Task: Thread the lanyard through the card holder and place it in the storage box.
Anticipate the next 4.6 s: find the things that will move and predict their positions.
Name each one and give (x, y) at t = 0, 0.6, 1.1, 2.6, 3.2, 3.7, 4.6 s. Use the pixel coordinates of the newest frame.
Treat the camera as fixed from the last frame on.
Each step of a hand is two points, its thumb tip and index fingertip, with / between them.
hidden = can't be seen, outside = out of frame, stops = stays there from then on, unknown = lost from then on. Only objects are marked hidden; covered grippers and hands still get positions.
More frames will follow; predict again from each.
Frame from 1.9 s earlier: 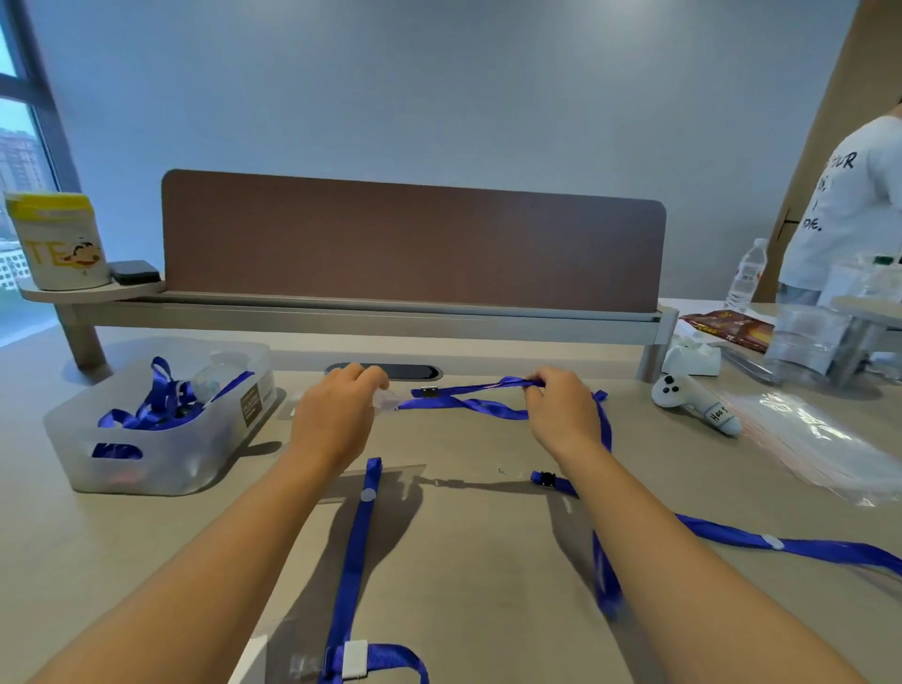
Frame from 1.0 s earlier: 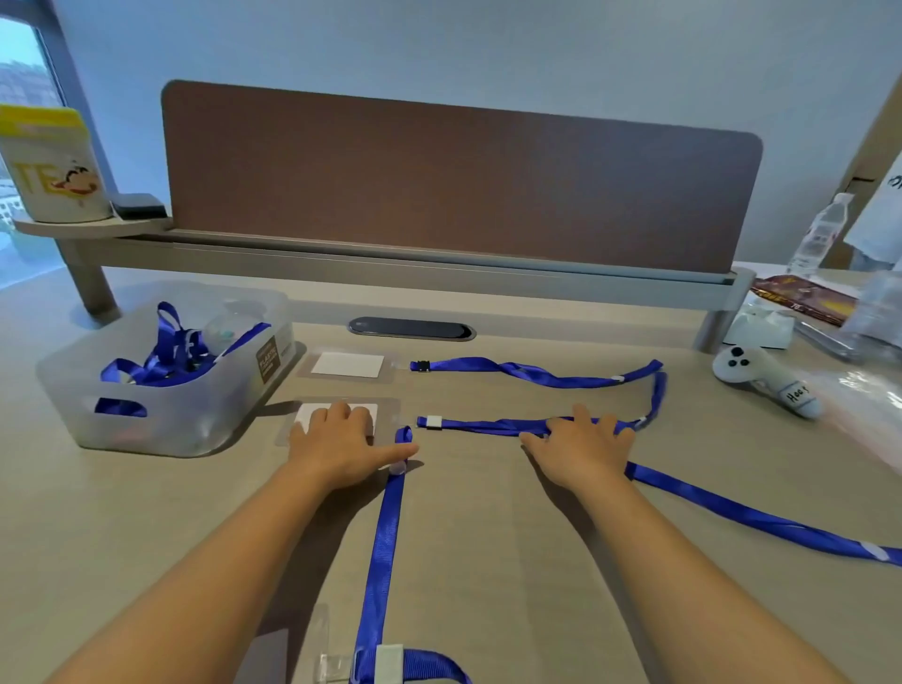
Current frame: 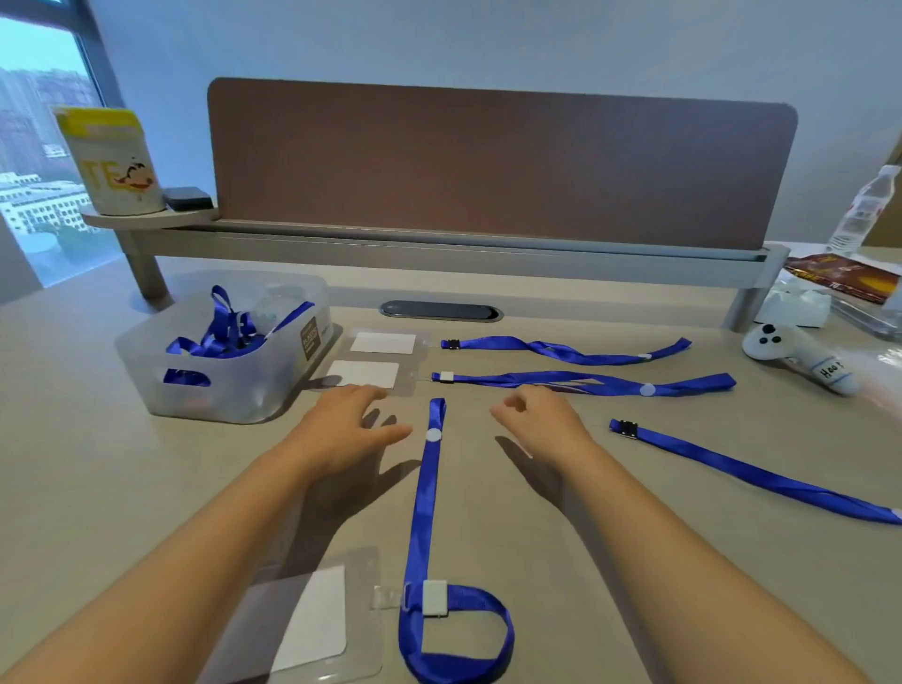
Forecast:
blue lanyard with white buckle: (421, 557) (469, 509) (477, 528) (462, 525) (455, 524) (446, 523) (455, 525)
clear card holder with white card: (299, 621) (313, 533) (323, 496) (361, 461) (369, 452) (367, 429) (336, 415)
left hand: (412, 424)/(391, 386) (352, 502)/(334, 427) (372, 523)/(377, 449) (403, 451)/(394, 435) (391, 420)/(392, 412) (412, 432)/(404, 388) (363, 389)/(356, 382)
right hand: (493, 406)/(506, 411) (454, 463)/(478, 447) (422, 493)/(419, 485) (393, 458)/(389, 455) (394, 429)/(389, 427) (407, 408)/(398, 421) (424, 429)/(422, 429)

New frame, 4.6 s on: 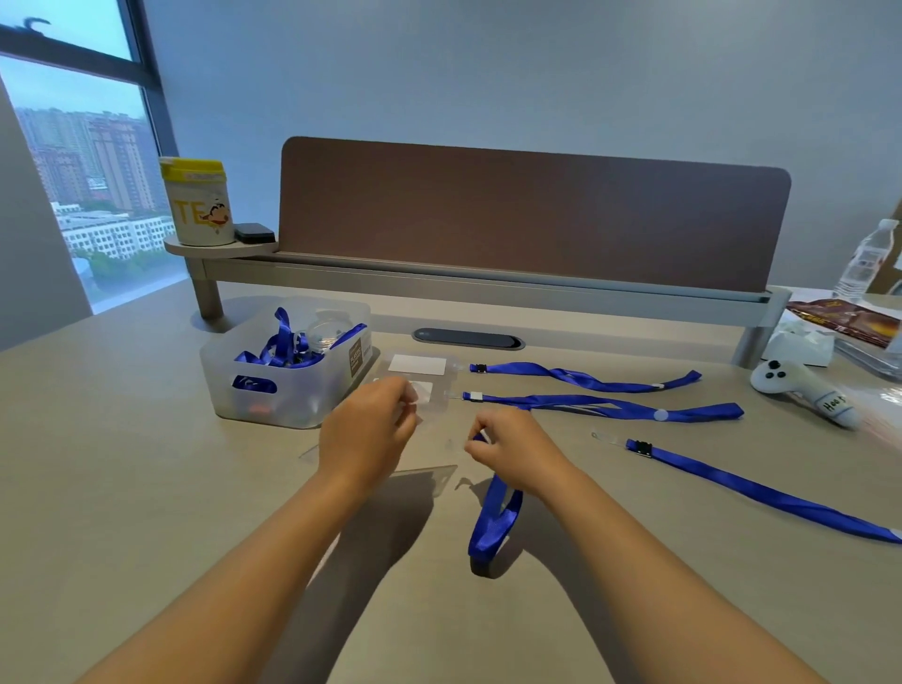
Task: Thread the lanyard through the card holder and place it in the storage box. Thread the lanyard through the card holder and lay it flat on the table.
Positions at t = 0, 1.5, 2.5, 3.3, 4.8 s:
blue lanyard with white buckle: (496, 511) (476, 441) (276, 335) (290, 326) (290, 326)
clear card holder with white card: (395, 416) (385, 449) (206, 341) (544, 406) (476, 417)
blue lanyard with black buckle: (768, 495) (768, 495) hidden (875, 525) (750, 547)
left hand: (417, 395)/(410, 390) (389, 440)/(375, 435) (197, 329)/(194, 322) (533, 393)/(531, 394) (473, 374)/(469, 367)
right hand: (465, 433)/(461, 436) (466, 404)/(466, 395) (287, 327)/(298, 303) (636, 444)/(636, 434) (518, 385)/(519, 406)

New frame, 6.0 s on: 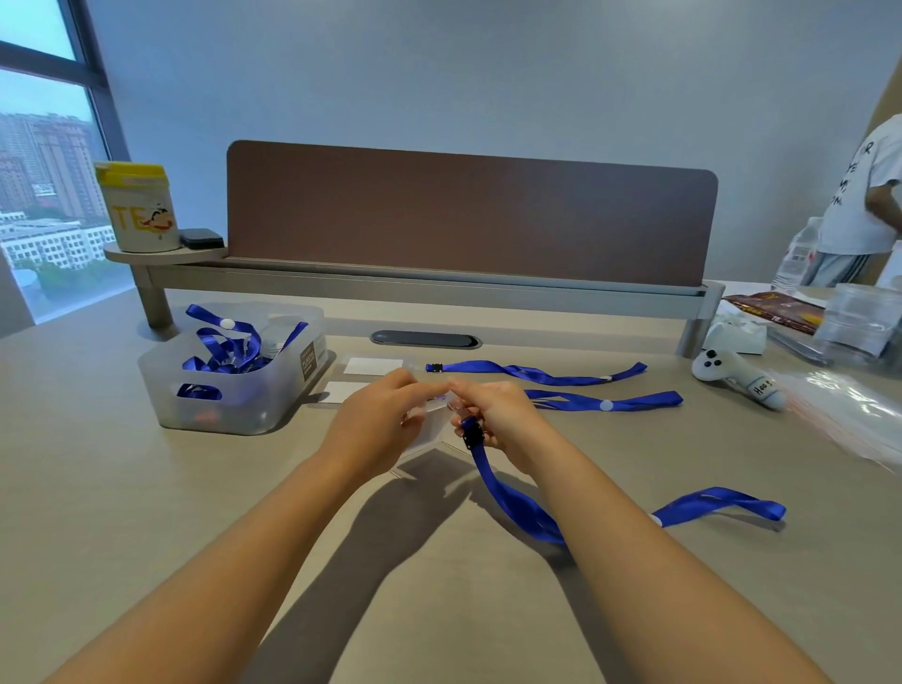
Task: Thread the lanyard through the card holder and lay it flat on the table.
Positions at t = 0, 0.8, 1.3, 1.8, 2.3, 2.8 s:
clear card holder with white card: (426, 422) (436, 425) (440, 424) (440, 421) (403, 415) (346, 455)
blue lanyard with black buckle: (641, 525) (649, 527) (646, 526) (643, 521) (655, 516) (614, 502)
left hand: (428, 403)/(453, 366) (445, 408)/(441, 403) (444, 406)/(441, 407) (442, 399)/(432, 401) (409, 405)/(410, 397) (412, 488)/(387, 459)
right hand: (443, 380)/(448, 404) (447, 422)/(437, 418) (445, 413)/(435, 413) (445, 410)/(433, 414) (446, 408)/(443, 410) (478, 448)/(494, 431)

